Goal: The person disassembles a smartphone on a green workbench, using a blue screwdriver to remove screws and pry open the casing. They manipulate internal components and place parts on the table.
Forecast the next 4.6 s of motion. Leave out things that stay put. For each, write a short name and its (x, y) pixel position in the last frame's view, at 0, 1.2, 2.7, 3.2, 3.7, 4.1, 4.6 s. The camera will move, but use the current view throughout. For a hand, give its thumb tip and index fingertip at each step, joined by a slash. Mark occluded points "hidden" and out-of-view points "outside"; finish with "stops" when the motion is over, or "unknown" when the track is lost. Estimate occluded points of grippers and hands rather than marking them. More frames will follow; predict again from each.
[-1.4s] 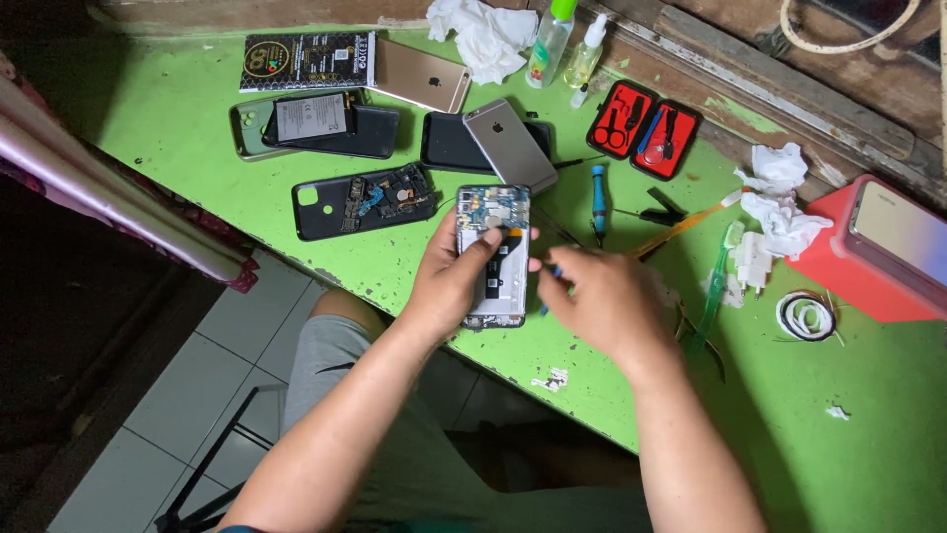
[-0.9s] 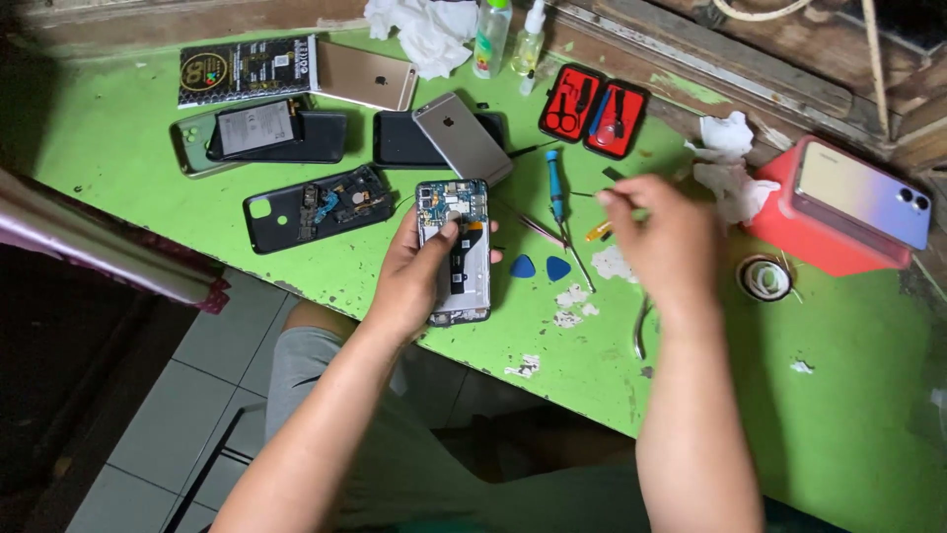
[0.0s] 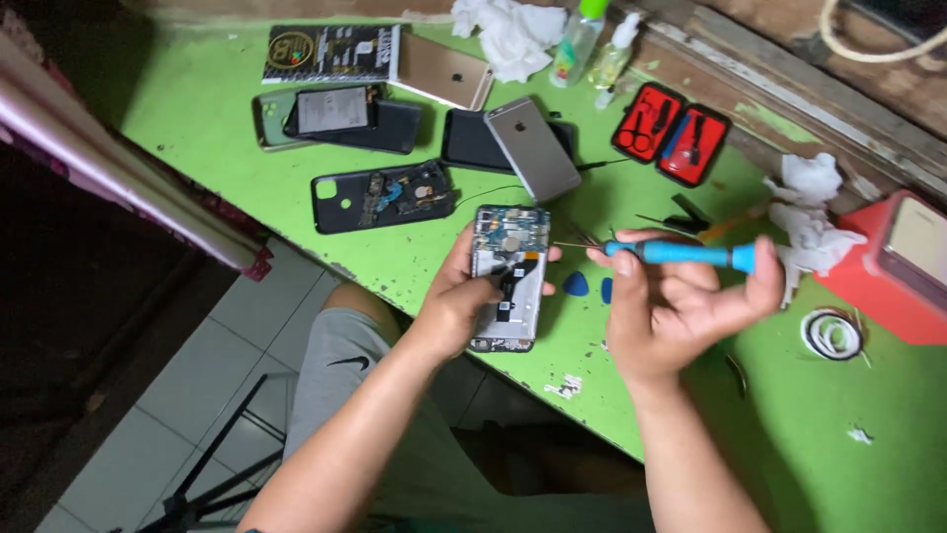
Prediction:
blue screwdriver: (666, 253) (612, 277) (593, 272) (593, 257) (584, 273) (592, 265) (585, 269)
left hand: (502, 298)/(514, 222) (508, 291)/(524, 225) (508, 289)/(515, 214) (536, 284)/(534, 221) (516, 271)/(508, 218) (540, 273)/(531, 218) (533, 257)/(538, 224)
right hand: (637, 253)/(747, 249) (588, 276)/(673, 289) (571, 274)/(645, 285) (589, 266)/(625, 261) (578, 278)/(608, 278) (598, 277)/(622, 263) (581, 274)/(610, 267)

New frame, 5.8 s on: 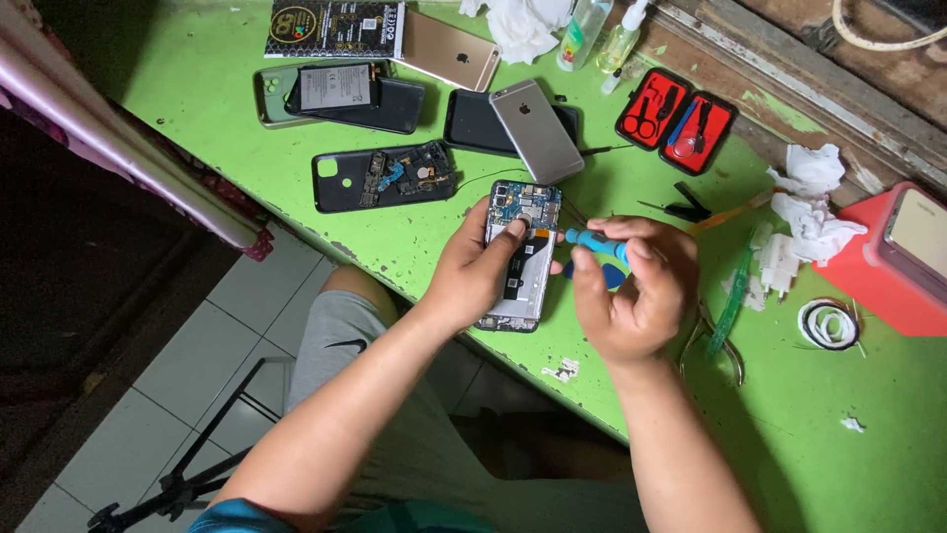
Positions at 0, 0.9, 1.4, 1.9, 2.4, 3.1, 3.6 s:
opened smartphone with exposed circuit board: (518, 256) (521, 259) (521, 260) (515, 254) (534, 244) (568, 221) (575, 223)
blue screwdriver: (595, 243) (652, 197) (637, 198) (620, 211) (586, 229) (624, 219) (631, 219)
left hand: (531, 231)/(531, 198) (530, 228)/(529, 191) (545, 229)/(544, 211) (516, 217)/(520, 211) (486, 216)/(486, 215) (378, 189)/(376, 187) (362, 201)/(365, 196)
right hand: (587, 251)/(633, 239) (667, 196)/(729, 171) (649, 198)/(703, 174) (605, 223)/(615, 178) (541, 238)/(549, 212) (584, 211)/(589, 200) (588, 210)/(591, 201)

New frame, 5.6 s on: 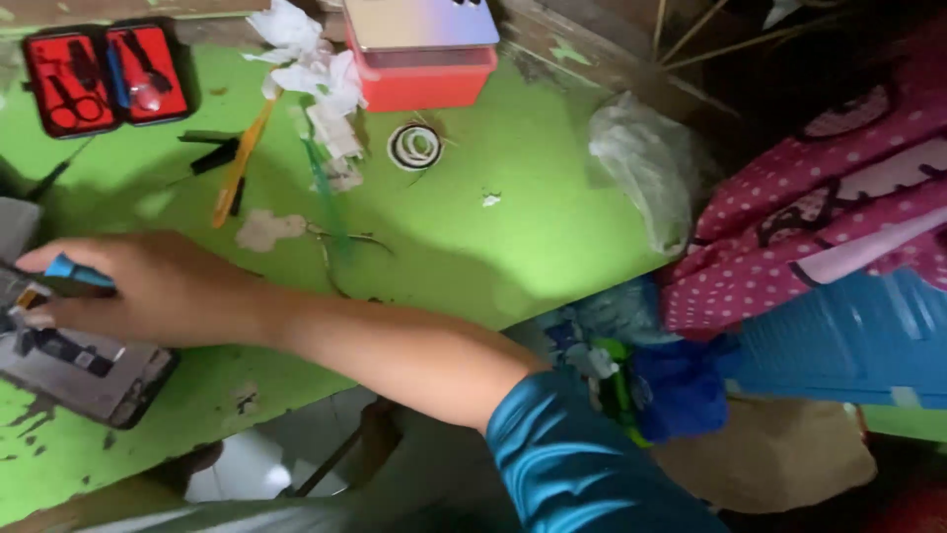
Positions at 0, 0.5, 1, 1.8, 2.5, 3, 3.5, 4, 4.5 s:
opened smartphone with exposed circuit board: (67, 343) (91, 316) (45, 313) outside outside (17, 387) (36, 411) (51, 410) outside
blue screwdriver: (77, 272) (101, 244) (90, 245) (223, 168) (404, 180) outside outside outside (251, 322)
right hand: (53, 312)/(23, 261) (68, 284)/(48, 237) (42, 291)/(24, 233) (216, 217)/(233, 195) (416, 189)/(410, 178) (9, 211)/outside outside outside (236, 291)/(231, 319)

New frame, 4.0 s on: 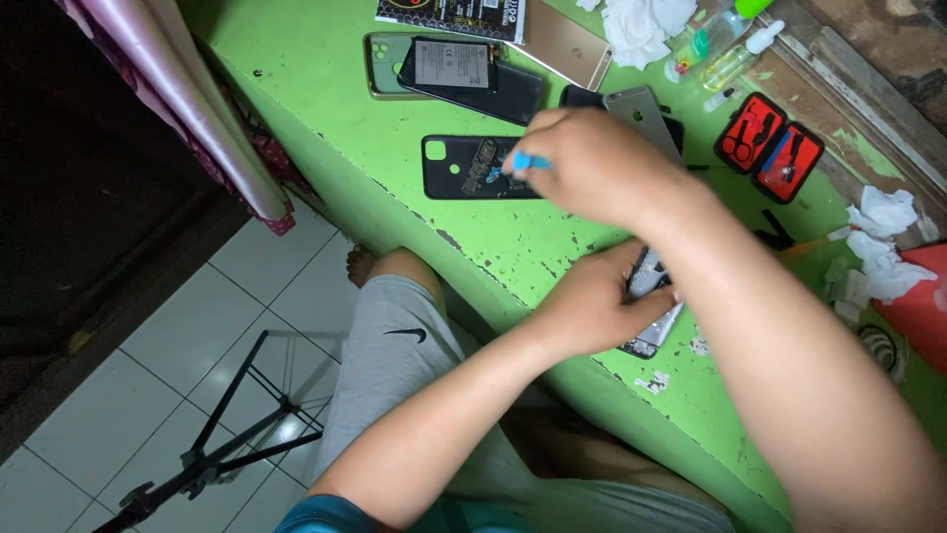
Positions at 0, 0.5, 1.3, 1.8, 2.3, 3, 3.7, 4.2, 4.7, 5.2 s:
opened smartphone with exposed circuit board: (651, 296) (622, 247) (630, 248) (633, 245) (643, 249) (699, 216) (611, 232) (614, 227) (620, 228) (670, 251)
blue screwdriver: (530, 161) (776, 371) (854, 461) (851, 394) (934, 407) (911, 265) (738, 248) (739, 246) (705, 222) (881, 267)
coil of white wire with black ring: (880, 349) (880, 349) (880, 349) (880, 349) (927, 368) stops
thin dark blue pry stick: hidden hidden hidden hidden hidden hidden (662, 260) (674, 263) (686, 266) (786, 296)
left hand: (674, 293)/(655, 270) (649, 255)/(593, 202) (642, 253)/(623, 207) (643, 251)/(629, 208) (655, 256)/(637, 209) (715, 201)/(675, 166) (580, 220)/(592, 187) (588, 207)/(611, 189) (587, 210)/(617, 188) (641, 228)/(671, 206)
right hand: (529, 169)/(526, 167) (815, 356)/(750, 350) (820, 437)/(871, 441) (829, 376)/(864, 372) (929, 392)/(943, 386) (875, 248)/(906, 221) (740, 254)/(784, 210) (737, 251)/(792, 200) (663, 264)/(668, 250) (845, 266)/(920, 228)

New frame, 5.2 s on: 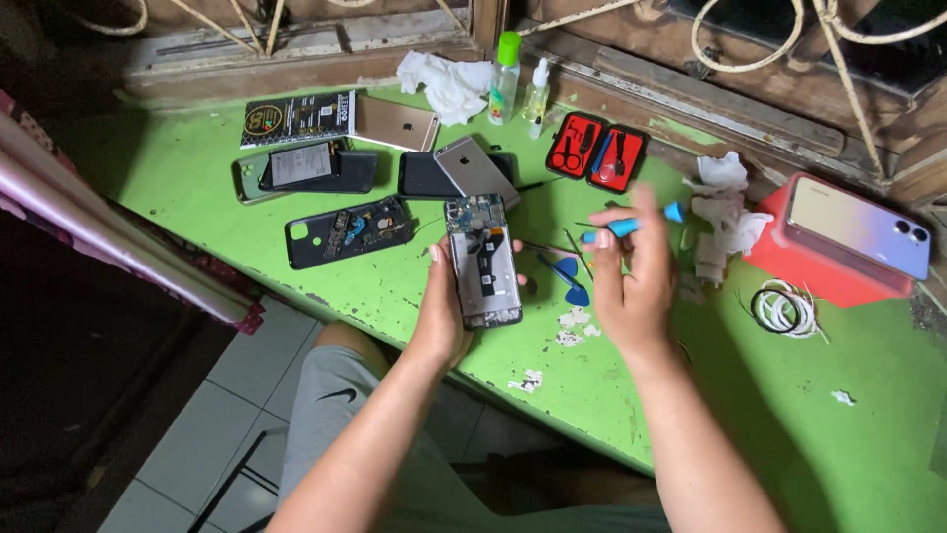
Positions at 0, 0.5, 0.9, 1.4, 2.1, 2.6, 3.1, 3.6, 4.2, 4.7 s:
opened smartphone with exposed circuit board: (484, 261) (497, 265) (511, 291) (499, 302) (508, 305) (517, 311) stops
blue screwdriver: (629, 227) (616, 258) (641, 263) (601, 272) (572, 273) (553, 274) (549, 264) (547, 267) (558, 263) (557, 265)
left hand: (436, 248)/(483, 224) (455, 259)/(496, 228) (505, 305)/(511, 249) (500, 279)/(518, 272) (518, 283)/(534, 285) (519, 285)/(521, 263) (523, 285)/(520, 251) (520, 284)/(518, 252) (524, 286)/(522, 251) (517, 283)/(515, 251)
right hand: (610, 233)/(634, 187) (585, 267)/(678, 247) (614, 271)/(714, 266) (577, 281)/(671, 279) (557, 285)/(625, 285) (545, 290)/(589, 285) (555, 271)/(570, 263) (546, 275)/(567, 269) (565, 273)/(584, 262) (564, 273)/(586, 263)

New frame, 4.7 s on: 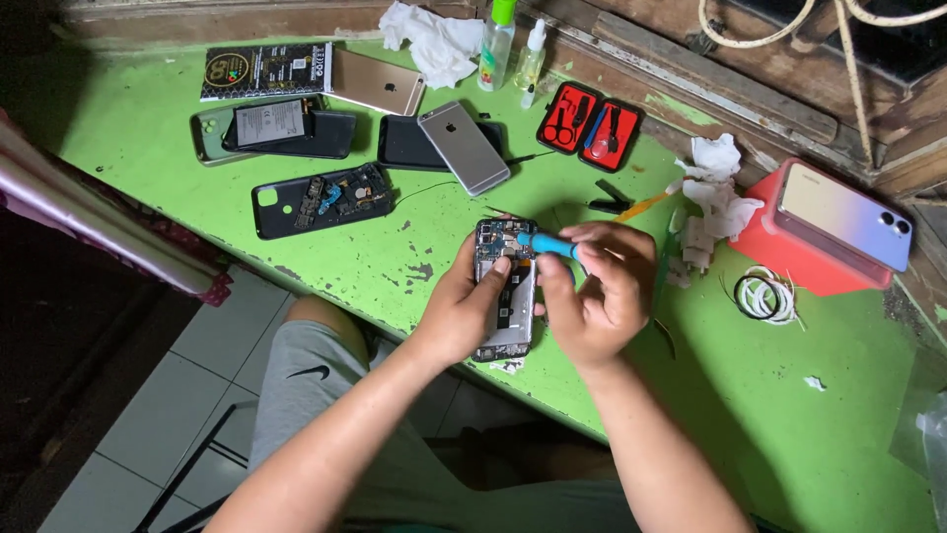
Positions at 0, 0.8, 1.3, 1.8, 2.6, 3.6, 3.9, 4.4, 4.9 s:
blue screwdriver: (550, 246) (551, 244) (560, 243) (566, 237) (578, 233) (585, 214) (600, 208) (585, 206) (568, 219)
left hand: (505, 263)/(503, 228) (515, 265)/(513, 230) (505, 266)/(503, 232) (522, 269)/(519, 229) (520, 267)/(516, 224) (514, 266)/(503, 202) (504, 256)/(498, 202) (483, 235)/(486, 212) (460, 240)/(475, 241)
right hand: (557, 255)/(583, 245) (559, 254)/(586, 242) (560, 252)/(594, 237) (559, 252)/(618, 235) (571, 246)/(642, 225) (576, 224)/(645, 198) (596, 212)/(666, 188) (588, 205)/(648, 180) (568, 230)/(589, 176)

